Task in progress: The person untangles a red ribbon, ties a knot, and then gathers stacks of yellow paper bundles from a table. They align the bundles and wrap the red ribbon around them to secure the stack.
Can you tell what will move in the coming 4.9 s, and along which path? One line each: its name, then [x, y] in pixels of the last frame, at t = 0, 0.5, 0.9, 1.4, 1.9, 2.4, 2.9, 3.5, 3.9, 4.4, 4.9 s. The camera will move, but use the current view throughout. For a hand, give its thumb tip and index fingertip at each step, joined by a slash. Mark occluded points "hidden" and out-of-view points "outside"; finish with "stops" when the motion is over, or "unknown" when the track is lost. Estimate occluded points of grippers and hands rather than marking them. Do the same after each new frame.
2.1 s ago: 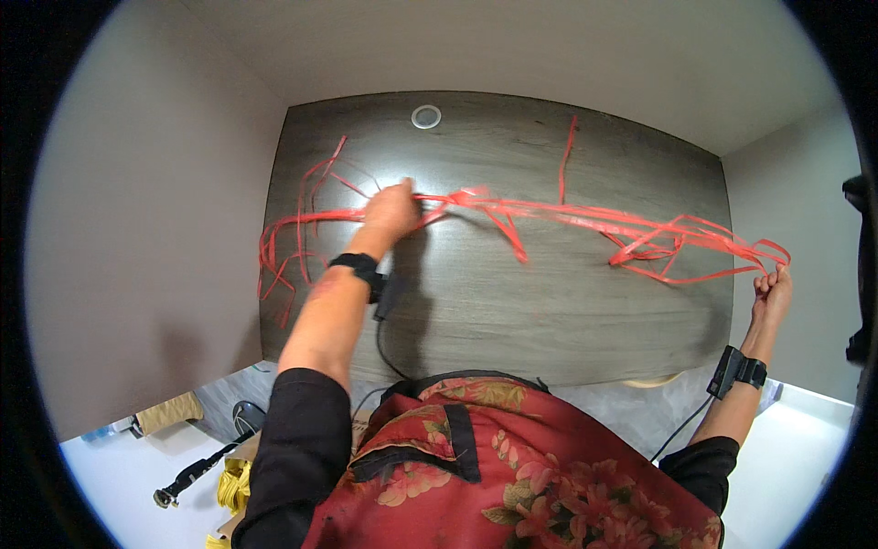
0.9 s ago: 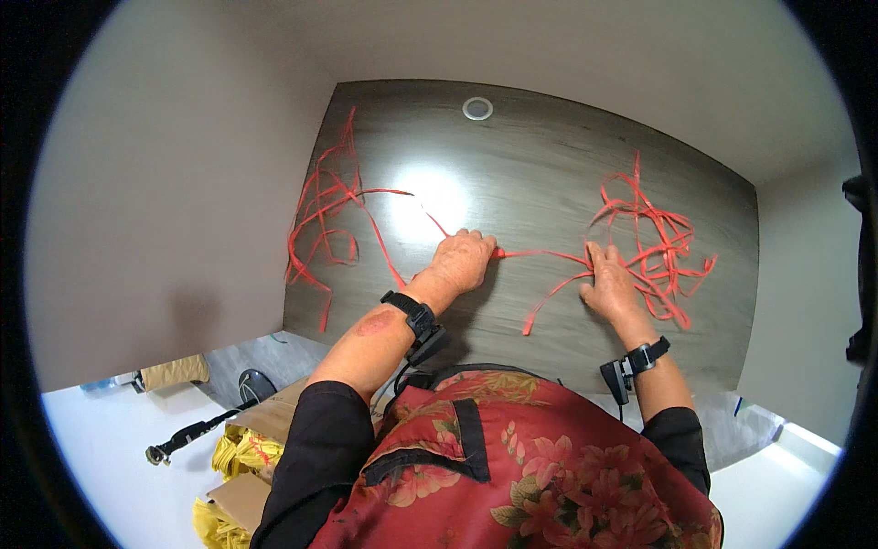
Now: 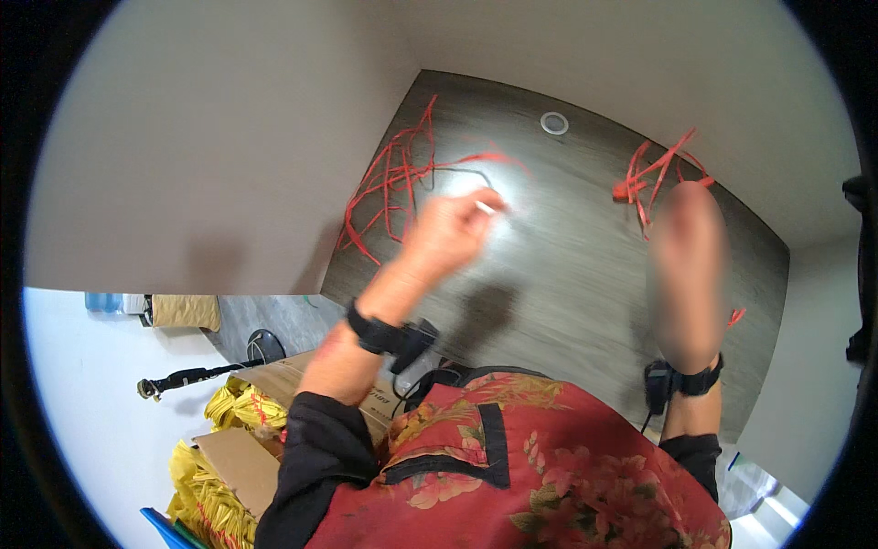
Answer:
long red ribbon strand: [399, 173] [399, 173] [399, 173] [399, 173] [399, 173] [405, 202] [423, 219] [478, 239] [481, 199] [497, 160] [552, 225]
long red ribbon strand: [480, 158] [559, 261] [572, 223] [586, 210] [611, 288] [652, 337] [620, 346] stops
tangle of red ribbons: [658, 178] [670, 208] stops
left hand: [480, 216]/[496, 208] [503, 275]/[507, 269] [380, 190]/[387, 195] [333, 140]/[339, 146] [349, 213]/[352, 216] [429, 254]/[442, 236] [497, 276]/[501, 269] [429, 218]/[426, 222] [324, 155]/[325, 164] [330, 135]/[332, 141] [370, 164]/[366, 168]
right hand: [660, 227]/[685, 191] [686, 287]/[680, 288] [771, 321]/[766, 319] [792, 360]/[791, 356] [773, 354]/[769, 355] [837, 381]/[839, 381] [706, 318]/[728, 286] [657, 308]/[653, 313] [729, 309]/[722, 310] [725, 299]/[738, 290] [617, 353]/[619, 346]

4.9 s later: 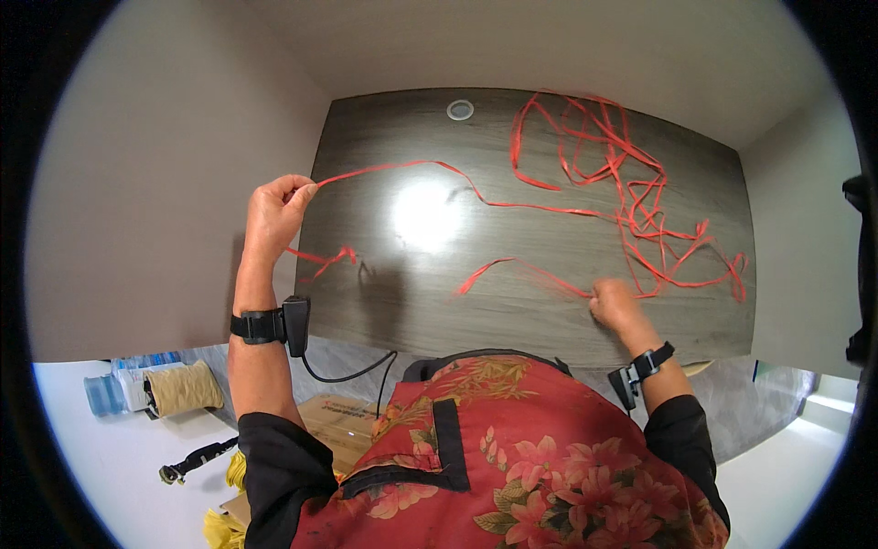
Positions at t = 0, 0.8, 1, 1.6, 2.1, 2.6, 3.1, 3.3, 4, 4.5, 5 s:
long red ribbon strand: [466, 180] [504, 210] [471, 243] [469, 225] [496, 202] [496, 223] [524, 225] [559, 219] [562, 185] [512, 135] [462, 266]
long red ribbon strand: [593, 294] [609, 219] stops
left hand: [313, 186]/[311, 191] [431, 270]/[430, 273] [379, 237]/[381, 240] [371, 216]/[372, 219] [307, 207]/[310, 210] [305, 226]/[304, 229] [385, 209]/[388, 181] [514, 225]/[536, 174] [369, 171]/[372, 180] [228, 122]/[236, 114] [299, 197]/[311, 176]
right hand: [597, 302]/[597, 294] [474, 285]/[463, 236] [524, 260]/[518, 248] [566, 244]/[560, 252] [770, 242]/[763, 245] [809, 267]/[804, 268] [714, 203]/[696, 203] [653, 179]/[627, 191] [748, 225]/[743, 244] [777, 264]/[772, 280] [602, 303]/[608, 279]

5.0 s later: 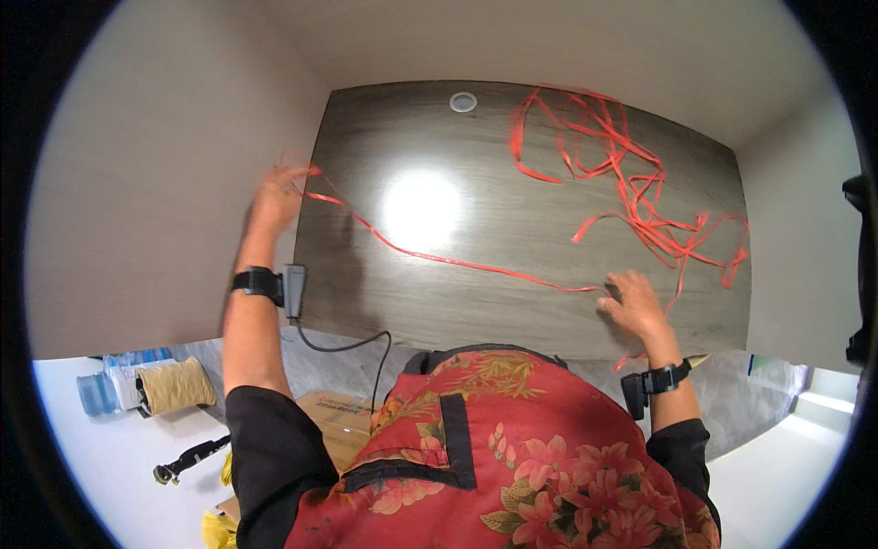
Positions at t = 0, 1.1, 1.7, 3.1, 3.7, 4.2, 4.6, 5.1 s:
long red ribbon strand: [460, 262] [453, 241] [453, 241] [453, 241] hidden hidden hidden hidden
tangle of red ribbons: [610, 154] [588, 145] [404, 281] [404, 281] hidden hidden hidden hidden
thick stack of yellow printed paper: hidden hidden [128, 216] [128, 216] [132, 214] [107, 231] [141, 241] [146, 259]
left hand: [287, 189]/[299, 167] [328, 359]/[324, 338] [246, 358]/[244, 342] [108, 269]/[105, 257] [134, 217]/[139, 210] [122, 248]/[120, 244] [139, 269]/[136, 251] [131, 248]/[126, 240]
right hand: [605, 302]/[611, 278] [617, 172]/[625, 152] [372, 310]/[374, 301] [222, 337]/[231, 329] [179, 296]/[185, 286] [137, 278]/[149, 232] [162, 243]/[168, 229] [173, 255]/[176, 230]

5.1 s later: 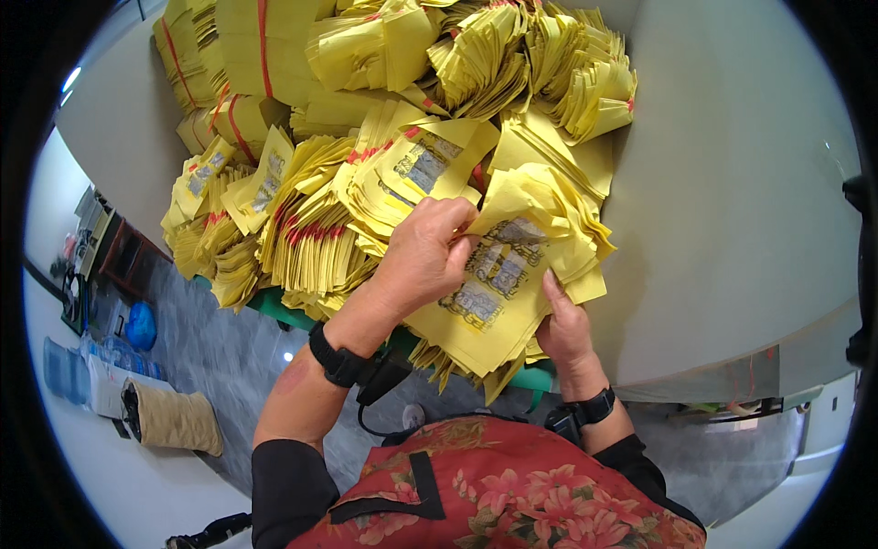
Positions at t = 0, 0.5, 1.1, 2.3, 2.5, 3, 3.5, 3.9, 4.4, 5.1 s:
thick stack of yellow printed paper: [499, 272] [463, 264] [480, 282] [477, 284] [480, 289] [478, 297] [484, 301] [489, 300] [493, 305] [458, 299]
left hand: [467, 241]/[468, 223] [419, 225]/[436, 204] [461, 250]/[470, 227] [430, 251]/[432, 221] [431, 259]/[434, 225] [441, 277]/[452, 253] [444, 295]/[465, 255] [438, 307]/[484, 260] [438, 308]/[491, 267] [346, 278]/[352, 253]
right hand: [538, 285]/[538, 258] [525, 299]/[526, 271] [526, 295]/[510, 278] [536, 282]/[541, 249] [539, 274]/[533, 249] [543, 271]/[516, 262] [524, 290]/[525, 262] [533, 283]/[520, 268] [537, 275]/[520, 263] [555, 262]/[527, 266]

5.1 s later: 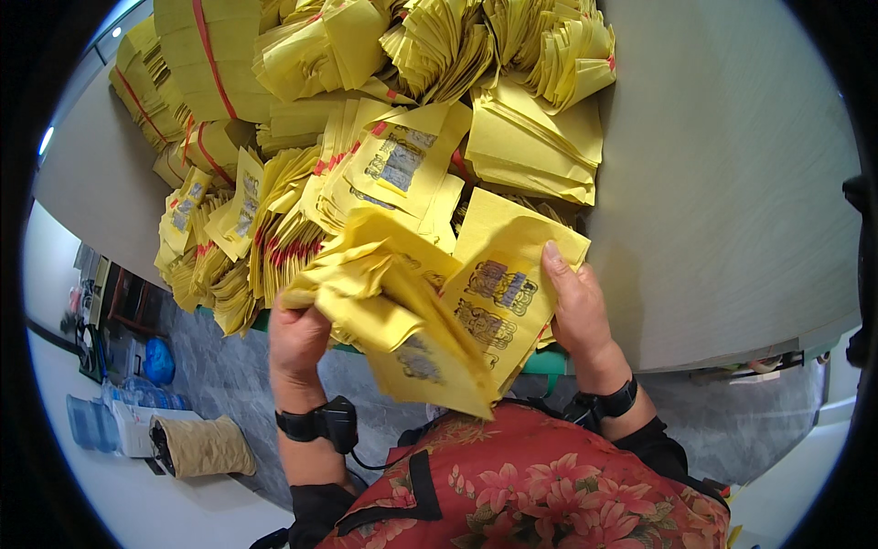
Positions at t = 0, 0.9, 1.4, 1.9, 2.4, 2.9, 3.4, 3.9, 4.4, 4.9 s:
thick stack of yellow printed paper: [446, 305] [469, 308] [490, 301] [502, 314] [490, 329] [480, 333] [479, 339] [489, 329] [494, 310] [519, 315]
left hand: [330, 297]/[332, 268] [443, 248]/[451, 225] [459, 243]/[446, 217] [516, 299]/[498, 259] [478, 270]/[481, 253] [469, 254]/[461, 228] [483, 297]/[486, 255] [464, 255]/[438, 203] [467, 294]/[463, 263] [511, 314]/[495, 272]
right hand: [548, 247]/[519, 254] [535, 247]/[505, 235] [506, 298]/[505, 247] [512, 302]/[515, 244] [516, 319]/[509, 264] [509, 317]/[491, 283] [501, 314]/[485, 286] [521, 296]/[503, 273] [535, 287]/[521, 256] [541, 310]/[528, 287]

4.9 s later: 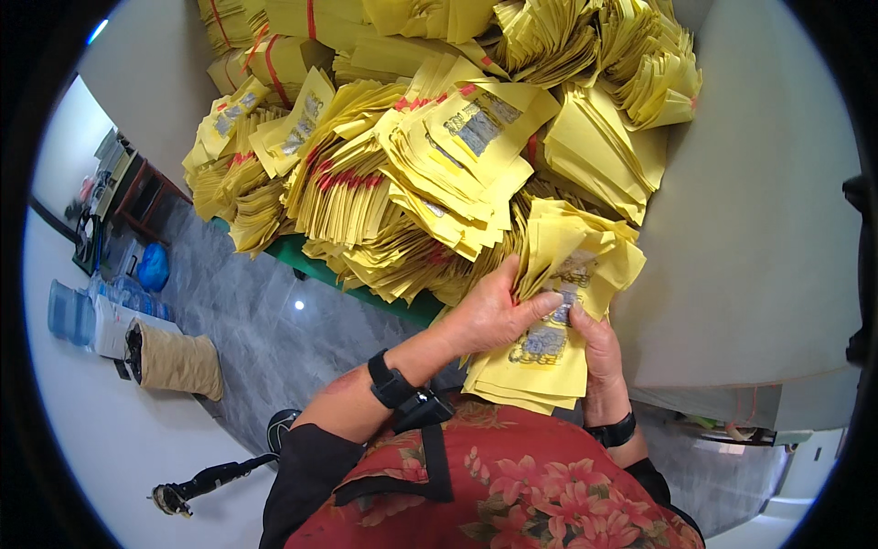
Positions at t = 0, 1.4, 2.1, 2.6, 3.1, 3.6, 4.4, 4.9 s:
thick stack of yellow printed paper: [554, 305] [568, 303] [564, 299] [578, 241] [556, 287] [546, 282] [540, 352] [568, 349]
thin bundle of yellow printed paper: [480, 124] [485, 128] [493, 96] [539, 303] [510, 299] [490, 294] [500, 357] [515, 340]
left hand: [552, 301]/[542, 257] [454, 103]/[452, 94] [447, 65]/[464, 47] [521, 267]/[517, 264] [497, 274]/[498, 239] [490, 268]/[492, 244] [502, 301]/[533, 302] [507, 284]/[527, 285]
right hand: [576, 306]/[567, 281] [587, 309]/[569, 281] [586, 302]/[566, 273] [584, 293]/[566, 277] [573, 299]/[559, 264] [584, 288]/[560, 271] [563, 307]/[549, 301] [603, 271]/[567, 287]

